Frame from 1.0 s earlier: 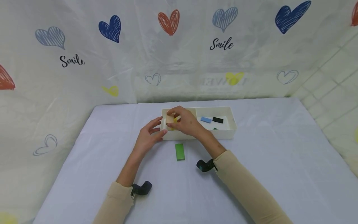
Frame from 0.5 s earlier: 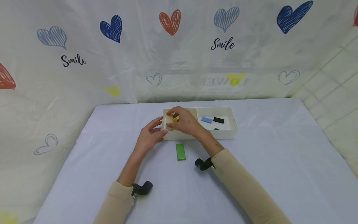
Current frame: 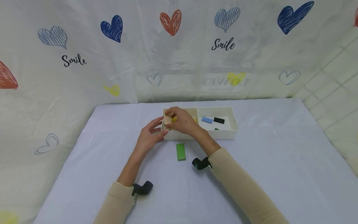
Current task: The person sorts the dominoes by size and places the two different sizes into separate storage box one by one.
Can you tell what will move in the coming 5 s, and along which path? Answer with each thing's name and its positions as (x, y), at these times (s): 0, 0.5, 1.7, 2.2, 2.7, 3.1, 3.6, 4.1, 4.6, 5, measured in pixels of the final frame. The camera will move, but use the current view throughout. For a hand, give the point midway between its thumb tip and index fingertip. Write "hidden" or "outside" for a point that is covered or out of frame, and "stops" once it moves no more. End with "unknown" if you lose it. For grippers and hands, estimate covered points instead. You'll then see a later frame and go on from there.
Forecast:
right hand: (170, 120) (170, 119) (177, 121) (178, 125) (181, 129) (183, 131) (184, 139) (185, 145) (184, 150) (184, 154)

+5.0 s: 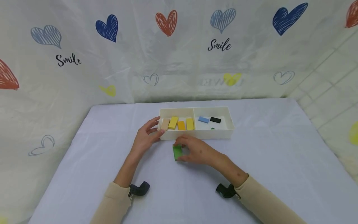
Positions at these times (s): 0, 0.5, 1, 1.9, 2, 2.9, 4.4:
large green domino: (178, 152) (178, 153) (178, 152) (176, 143) (176, 142) (176, 132) (176, 123)
right hand: (180, 155) (181, 156) (181, 154) (179, 147) (179, 146) (180, 136) (180, 127)

